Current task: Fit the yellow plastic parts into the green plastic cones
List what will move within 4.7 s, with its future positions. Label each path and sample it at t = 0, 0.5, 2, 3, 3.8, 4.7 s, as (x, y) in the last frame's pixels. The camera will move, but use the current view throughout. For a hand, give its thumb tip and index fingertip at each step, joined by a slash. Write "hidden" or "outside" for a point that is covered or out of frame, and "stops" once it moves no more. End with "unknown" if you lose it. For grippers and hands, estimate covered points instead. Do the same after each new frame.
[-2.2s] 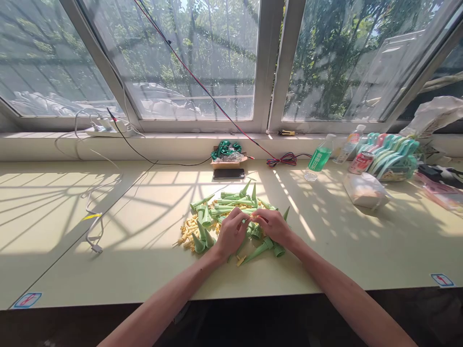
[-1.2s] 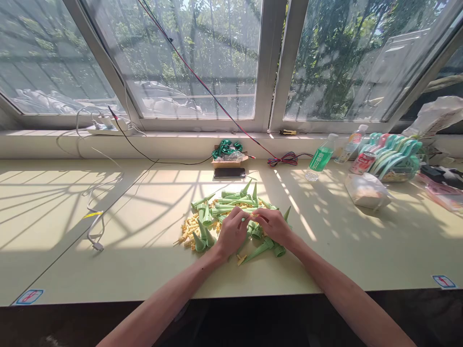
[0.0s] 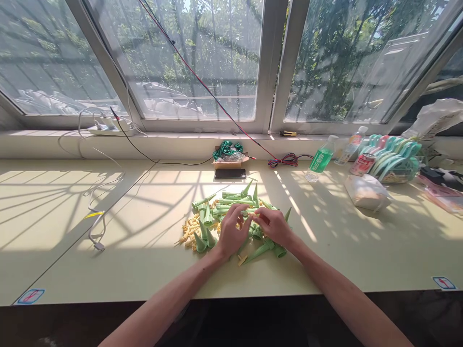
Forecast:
green plastic cone: (245, 213) (245, 212) (253, 211) (249, 208) (291, 183) (278, 192)
left hand: (251, 217)/(252, 208) (252, 217)/(251, 207) (252, 217)/(257, 201) (252, 216)/(249, 197) (252, 217)/(254, 213) (252, 218)/(256, 217)
right hand: (253, 217)/(254, 218) (253, 219)/(255, 221) (256, 222)/(263, 229) (258, 215)/(256, 217) (299, 187)/(296, 187) (278, 198)/(282, 198)

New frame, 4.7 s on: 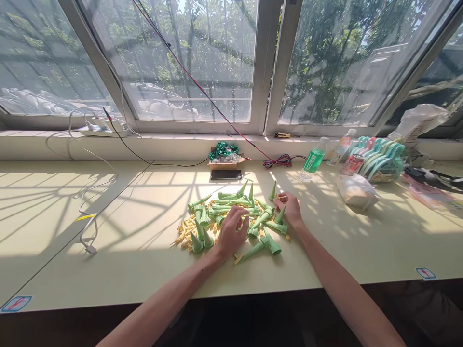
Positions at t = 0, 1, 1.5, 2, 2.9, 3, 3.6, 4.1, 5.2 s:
right hand: (273, 198)/(277, 198) (276, 197)/(276, 193) (276, 195)/(275, 195) (277, 193)/(277, 201) (276, 193)/(278, 195) (277, 194)/(279, 195) (276, 196)/(279, 196) (295, 191)/(280, 200) (279, 193)/(275, 200)

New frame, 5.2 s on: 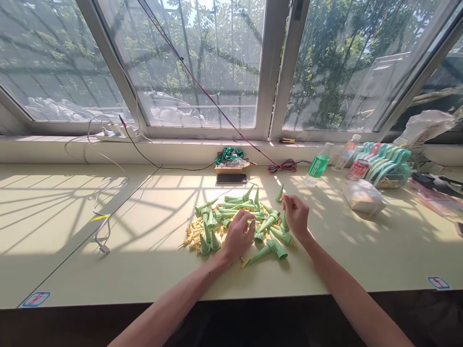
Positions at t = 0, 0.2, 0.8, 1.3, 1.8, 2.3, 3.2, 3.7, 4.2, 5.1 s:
green plastic cone: hidden hidden hidden (254, 219) (242, 210) (241, 206) (244, 206) (247, 208) (245, 205) (238, 203)
left hand: (254, 222)/(257, 222) (255, 223)/(257, 221) (261, 235)/(266, 228) (258, 224)/(259, 224) (249, 215)/(250, 215) (245, 213)/(250, 218) (248, 214)/(251, 219) (251, 216)/(250, 216) (249, 214)/(250, 213) (248, 208)/(243, 213)
right hand: (285, 196)/(282, 204) (285, 195)/(280, 202) (267, 225)/(257, 222) (270, 195)/(269, 199) (267, 206)/(263, 209) (267, 213)/(264, 214) (267, 211)/(266, 216) (267, 207)/(264, 211) (260, 208)/(253, 206) (258, 213)/(255, 216)

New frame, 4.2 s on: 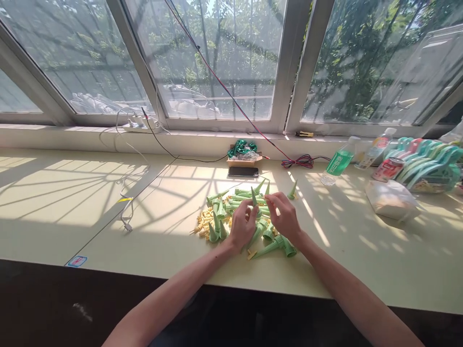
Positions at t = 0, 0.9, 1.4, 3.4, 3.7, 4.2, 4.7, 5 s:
green plastic cone: (254, 198) (247, 195) (247, 201) (248, 203) (248, 203) (250, 207) (255, 212) (258, 209)
small yellow plastic part: (265, 200) (262, 205) (260, 206) (257, 206) (258, 205) (259, 206) (262, 208) (264, 205)
left hand: (258, 207)/(258, 206) (256, 201)/(252, 206) (257, 203)/(251, 207) (255, 204)/(255, 206) (255, 205)/(254, 207) (258, 209)/(259, 210) (262, 214)/(262, 210) (265, 216)/(264, 206)
right hand: (269, 202)/(263, 199) (267, 207)/(263, 210) (265, 208)/(263, 213) (260, 210)/(257, 212) (261, 209)/(258, 210) (262, 208)/(260, 211) (265, 209)/(262, 211) (265, 206)/(263, 208)

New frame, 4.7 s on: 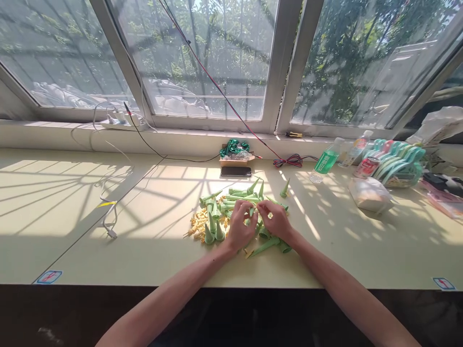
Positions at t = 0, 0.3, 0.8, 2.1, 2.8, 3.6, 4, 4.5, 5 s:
green plastic cone: (250, 211) (253, 208) (251, 207) (247, 205) (246, 208) (247, 207) (247, 207) (250, 206) (252, 197)
left hand: (258, 213)/(257, 209) (261, 215)/(259, 205) (259, 211)/(257, 206) (254, 207)/(253, 207) (254, 207)/(253, 211) (252, 205)/(248, 216) (252, 205)/(249, 215) (256, 207)/(256, 203) (247, 201)/(250, 201)

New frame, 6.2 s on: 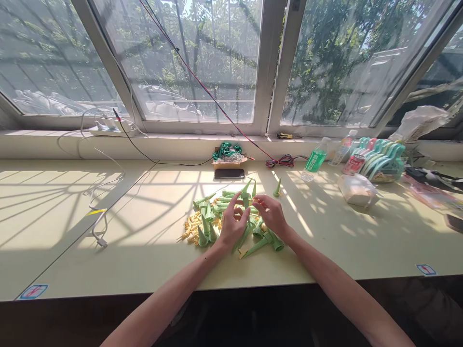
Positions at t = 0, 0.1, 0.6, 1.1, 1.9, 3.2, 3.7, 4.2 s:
green plastic cone: (245, 200) (245, 200) (249, 204) (251, 205) (246, 207) (251, 205) (252, 202) (251, 213)
left hand: (251, 209)/(245, 193) (251, 209)/(245, 193) (253, 214)/(248, 199) (253, 215)/(251, 200) (237, 201)/(245, 221) (254, 213)/(255, 208) (249, 207)/(248, 205) (249, 205)/(248, 226)
right hand: (254, 202)/(252, 201) (254, 202)/(252, 201) (256, 202)/(258, 211) (258, 201)/(264, 213) (256, 205)/(255, 211) (256, 204)/(264, 215) (262, 200)/(262, 209) (257, 205)/(257, 214)

